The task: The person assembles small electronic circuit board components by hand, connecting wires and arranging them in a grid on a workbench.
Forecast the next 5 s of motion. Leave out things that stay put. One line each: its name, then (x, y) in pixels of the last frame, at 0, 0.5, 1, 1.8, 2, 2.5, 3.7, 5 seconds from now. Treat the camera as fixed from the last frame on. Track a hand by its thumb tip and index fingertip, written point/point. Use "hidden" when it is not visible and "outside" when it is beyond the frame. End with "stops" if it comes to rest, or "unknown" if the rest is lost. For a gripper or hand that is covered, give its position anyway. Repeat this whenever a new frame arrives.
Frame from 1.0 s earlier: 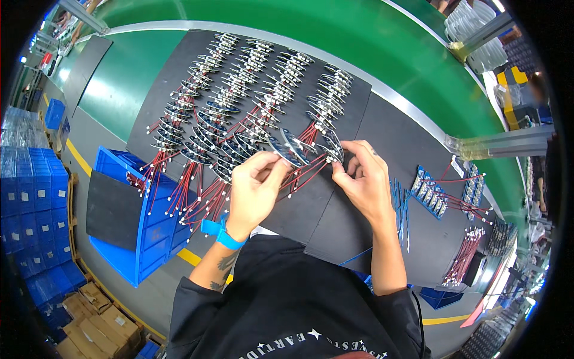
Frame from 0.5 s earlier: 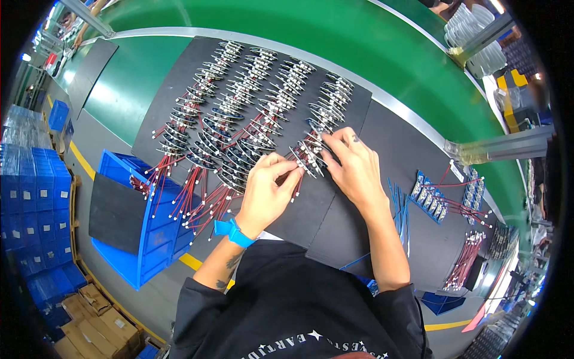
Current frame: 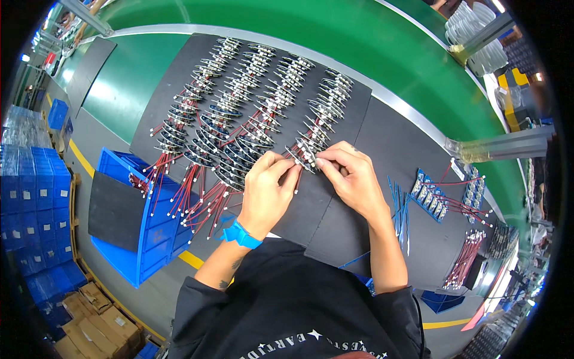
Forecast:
bunch of oval circuit boards with red wires: (308, 151) (300, 156) (303, 161) (305, 163) (303, 154) (307, 151) stops
blue circuit board panel with red wires: (430, 195) (430, 195) (430, 195) (430, 195) (430, 195) (430, 195) (363, 204) (379, 210)
left hand: (297, 168)/(293, 164) (291, 171)/(297, 172) (295, 182)/(293, 178) (296, 184)/(294, 177) (292, 174)/(288, 165) (294, 172)/(290, 167) (343, 187)/(357, 199) (365, 193)/(369, 217)
right hand: (322, 164)/(322, 156) (313, 182)/(314, 157) (315, 156)/(316, 149) (321, 175)/(322, 167) (319, 166)/(319, 161) (332, 173)/(332, 169) (346, 242)/(347, 233) (390, 218)/(373, 239)

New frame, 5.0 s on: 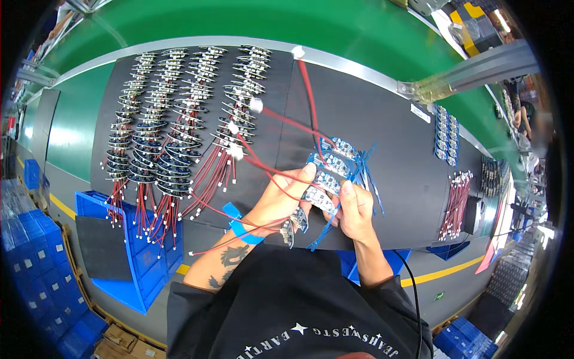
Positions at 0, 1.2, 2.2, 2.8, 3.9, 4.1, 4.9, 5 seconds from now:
blue circuit board panel with red wires: (330, 178) (395, 147) (311, 232) hidden hidden hidden hidden hidden
three oval circuit boards with red wires: hidden (315, 181) (303, 186) stops
oval circuit board with red wire: hidden hidden hidden (307, 244) (301, 235) (298, 246) (306, 204) (306, 204)
oval circuit board with red wire: hidden hidden hidden (302, 254) (319, 216) (368, 198) (306, 212) (304, 213)
thin blue panel edge strip: (335, 211) (378, 174) (317, 260) (352, 225) hidden hidden hidden hidden
left hand: (309, 163)/(323, 187) (314, 175)/(304, 176) (300, 196)/(296, 222) (309, 222)/(299, 238) (311, 243)/(312, 215) (297, 256)/(304, 237) (268, 208)/(271, 199) (287, 227)/(279, 217)
right hand: (345, 183)/(334, 210) (394, 155)/(374, 173) (309, 233)/(319, 242) (350, 206)/(358, 214) (334, 218)/(336, 209) (370, 208)/(372, 201) (323, 219)/(324, 212) (323, 219)/(325, 211)

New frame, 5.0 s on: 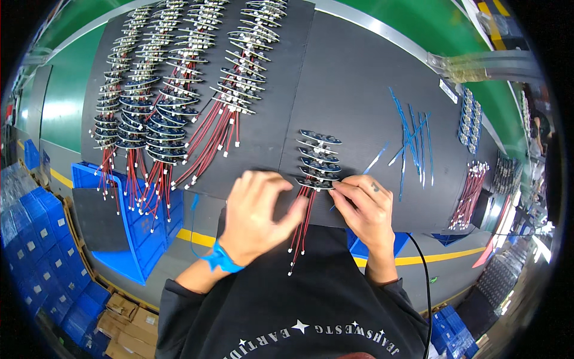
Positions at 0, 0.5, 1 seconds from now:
three oval circuit boards with red wires: (319, 152) (304, 165) (280, 178)
oval circuit board with red wire: (318, 174) (305, 180) (291, 188)
oval circuit board with red wire: (317, 185) (300, 189) (287, 200)
left hand: (297, 200)/(288, 188) (299, 203)/(293, 199) (285, 216)/(280, 212)
right hand: (337, 193)/(340, 184) (329, 167)/(324, 151) (311, 179)/(303, 162)

